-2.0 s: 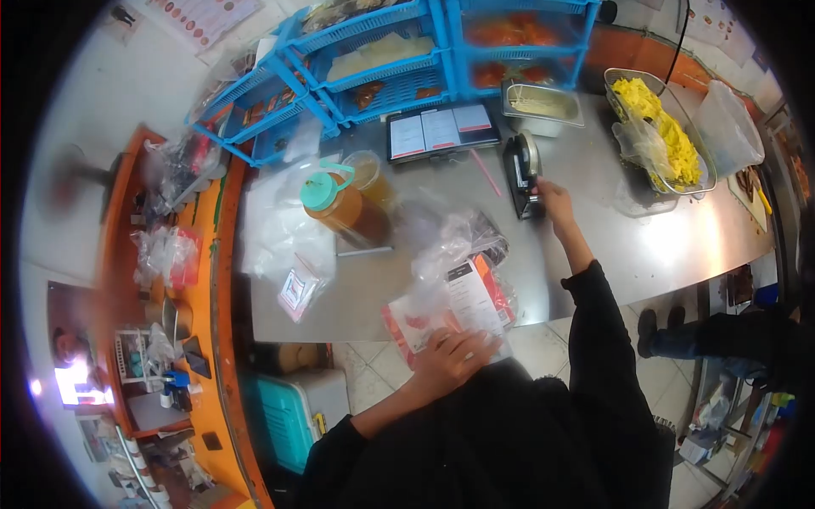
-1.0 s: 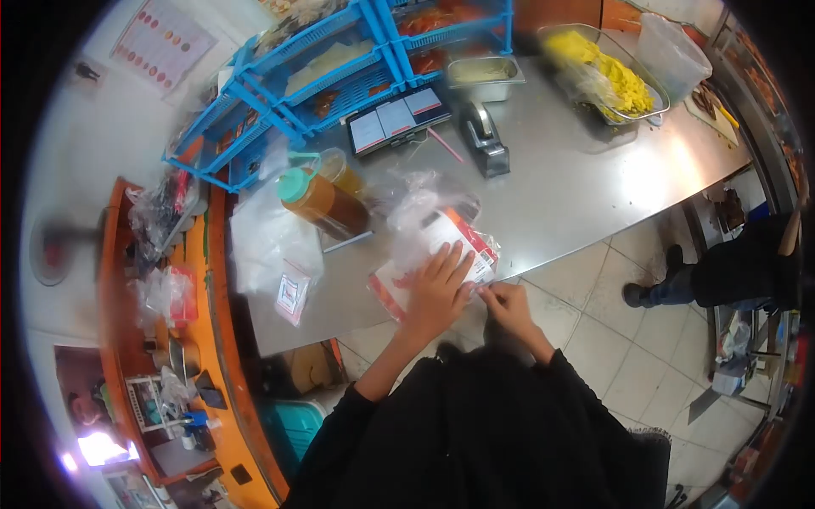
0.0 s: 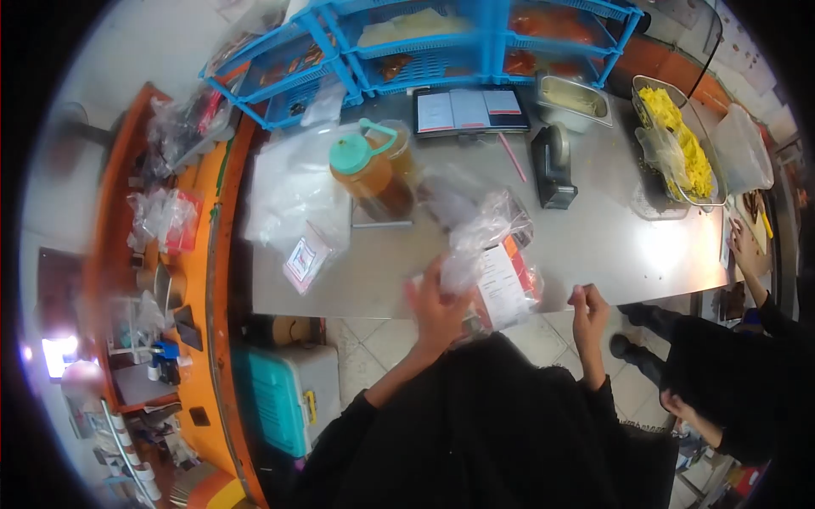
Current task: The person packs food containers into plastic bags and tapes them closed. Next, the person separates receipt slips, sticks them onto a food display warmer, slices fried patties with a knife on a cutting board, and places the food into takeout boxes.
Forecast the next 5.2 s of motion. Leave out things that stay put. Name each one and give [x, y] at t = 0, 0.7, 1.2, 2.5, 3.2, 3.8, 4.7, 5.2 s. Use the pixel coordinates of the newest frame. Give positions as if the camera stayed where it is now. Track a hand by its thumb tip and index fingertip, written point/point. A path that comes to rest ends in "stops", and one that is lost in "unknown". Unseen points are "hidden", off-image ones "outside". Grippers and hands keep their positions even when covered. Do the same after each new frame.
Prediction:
clear plastic bag with red food box: [479, 261] [471, 273] [472, 274] [450, 269] [416, 274] [77, 282] [74, 343] [69, 365]
left hand: [471, 289]/[445, 257] [487, 338]/[506, 321] [506, 352]/[510, 334] [452, 340]/[465, 318] [215, 374]/[212, 370] [182, 368]/[179, 371] [157, 378]/[158, 390] [150, 362]/[151, 361]
right hand: [572, 286]/[569, 297] [576, 178]/[567, 189] [566, 207]/[559, 225] [478, 269]/[494, 249] [504, 146]/[549, 96] unknown

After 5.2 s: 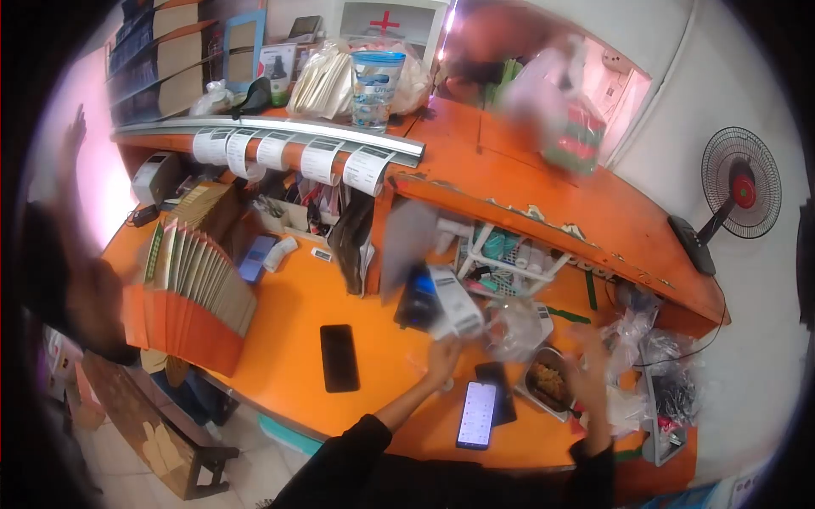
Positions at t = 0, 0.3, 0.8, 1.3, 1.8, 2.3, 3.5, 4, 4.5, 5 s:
long white receipt slip: [456, 303] [451, 328] [384, 341] [393, 395] [358, 394] [344, 393] [321, 381] [356, 383] [452, 409] [532, 453]
short white receipt slip: hidden hidden hidden hidden hidden [450, 439] hidden hidden [485, 447] [510, 497]
curled receipt paper piece: hidden hidden hidden hidden hidden hidden [378, 398] [434, 362] [424, 351] [424, 351]
left hand: [465, 335]/[463, 330] [461, 363]/[463, 355] [302, 225]/[308, 221] [449, 390]/[458, 374] [454, 408]/[451, 405] [439, 383]/[436, 383] [389, 359]/[385, 371] [364, 354]/[361, 364] [412, 410]/[411, 401] [515, 472]/[519, 473]
right hand: [561, 353]/[567, 328] [471, 365]/[470, 366] [502, 457]/[503, 456] [500, 413]/[498, 419] [457, 417]/[458, 410] [442, 404]/[447, 390] [403, 377]/[403, 371] [485, 348]/[495, 344] [496, 407]/[492, 404] [553, 470]/[541, 468]

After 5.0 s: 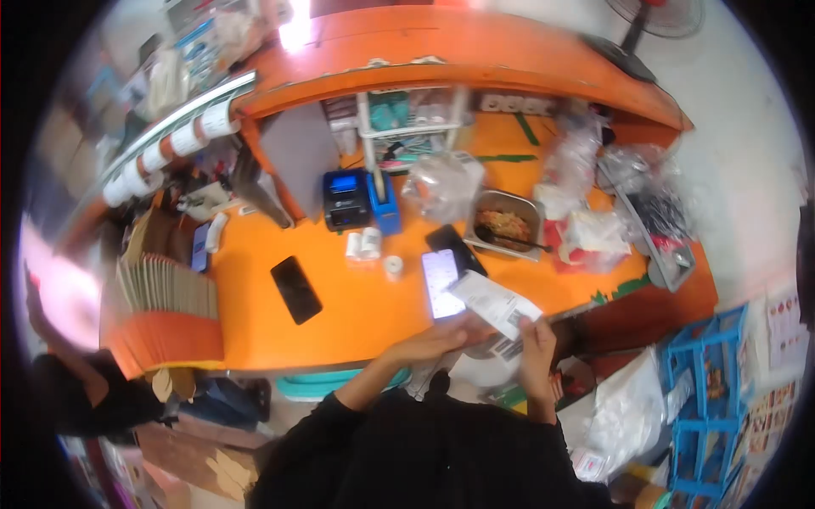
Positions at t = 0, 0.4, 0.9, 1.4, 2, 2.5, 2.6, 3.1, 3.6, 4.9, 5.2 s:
long white receipt slip: [497, 303] [513, 364] outside outside outside hidden hidden hidden hidden hidden hidden
short white receipt slip: [490, 361] [465, 438] outside hidden hidden hidden hidden hidden hidden hidden hidden
left hand: [474, 328]/[487, 330] [515, 341]/[522, 337] outside outside unknown
right hand: [526, 315]/[515, 317] [516, 422]/[503, 423] outside outside unknown

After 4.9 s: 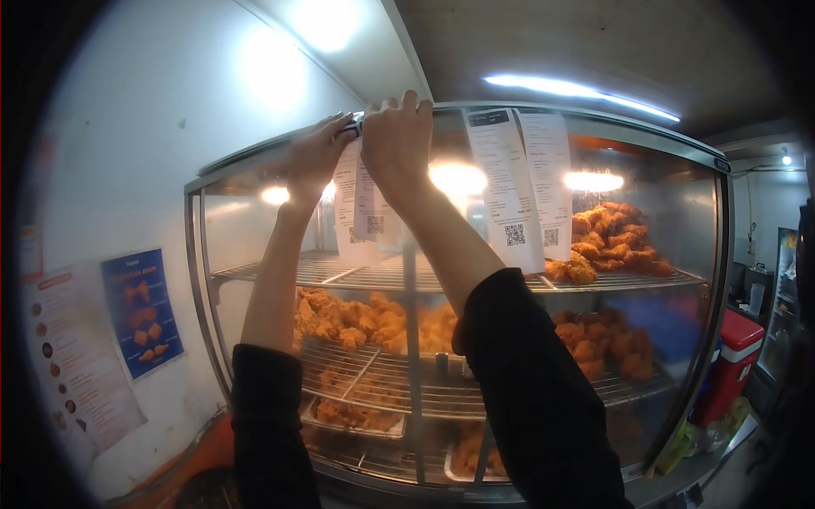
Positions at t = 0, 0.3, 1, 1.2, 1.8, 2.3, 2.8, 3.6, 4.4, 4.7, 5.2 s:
long white receipt slip: [350, 204] [355, 206] [366, 198] [370, 197] [374, 193] [359, 190] [359, 190] [359, 190] [359, 190] [359, 190] hidden
short white receipt slip: [374, 204] [394, 205] [413, 201] [416, 199] [424, 184] [424, 174] [424, 174] [424, 174] [424, 174] [424, 174] hidden
white receipt slip with QR code: [549, 185] [549, 185] [549, 185] [549, 185] [549, 185] [551, 185] [588, 236] [576, 199] [579, 196] [582, 196] hidden
left hand: [354, 130]/[350, 115] [356, 138]/[351, 112] [354, 120]/[359, 112] [354, 118]/[360, 110] [359, 114]/[360, 112] [430, 72]/[433, 66] [568, 152]/[562, 129] [466, 90]/[469, 80] [484, 106]/[488, 99] [487, 102]/[483, 99] [494, 188]/[465, 162]
right hand: [377, 126]/[380, 119] [381, 124]/[387, 115] [387, 115]/[390, 115] [391, 110]/[394, 116] [402, 104]/[401, 104] [557, 131]/[574, 115] [602, 199]/[609, 161] [580, 127]/[570, 104] [581, 112]/[578, 104] [579, 111]/[577, 107] [609, 131]/[604, 112]

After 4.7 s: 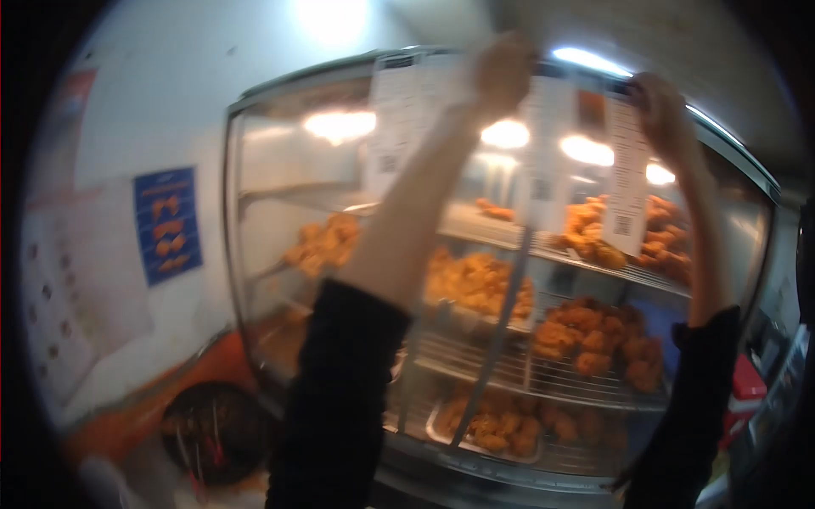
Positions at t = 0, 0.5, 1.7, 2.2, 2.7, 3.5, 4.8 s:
left hand: [538, 53]/[535, 51] [516, 121]/[494, 95] outside unknown
right hand: [635, 84]/[634, 80] [660, 104]/[660, 89] outside outside unknown

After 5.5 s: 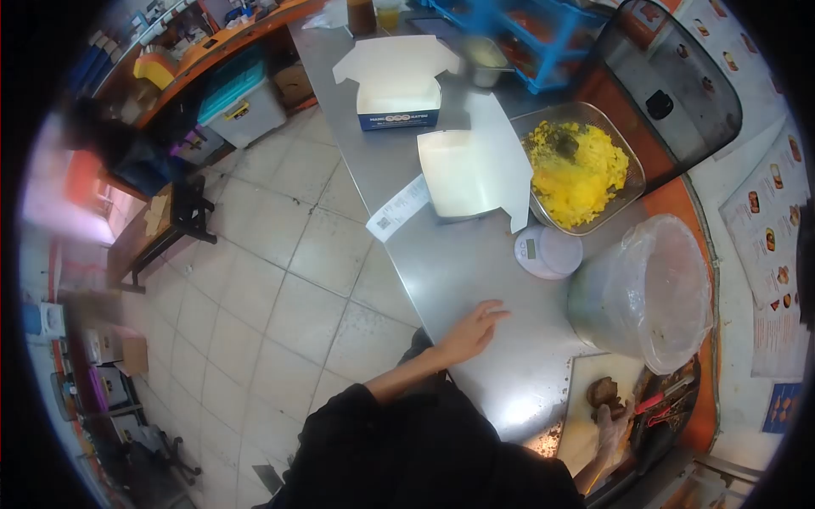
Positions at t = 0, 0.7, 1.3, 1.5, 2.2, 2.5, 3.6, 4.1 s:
yellow-handled knife: [605, 458] [605, 458] [605, 458] [605, 458] [605, 458] [605, 458] [598, 468] [588, 494]
round brown fried patty: [611, 406] [600, 423] [602, 399] [612, 401] hidden hidden [590, 449] [590, 449]
left hand: [492, 325]/[508, 311] [513, 315]/[529, 304] [525, 334]/[544, 327] [517, 347]/[535, 340] [525, 356]/[540, 351] [537, 369]/[550, 365] [625, 434]/[642, 418] [614, 446]/[632, 425]
right hand: [604, 409]/[624, 398] [584, 427]/[603, 417] [587, 394]/[621, 380] [599, 399]/[627, 383] [617, 380]/[637, 375] [615, 427]/[637, 424] [597, 474]/[600, 470] [586, 491]/[590, 489]

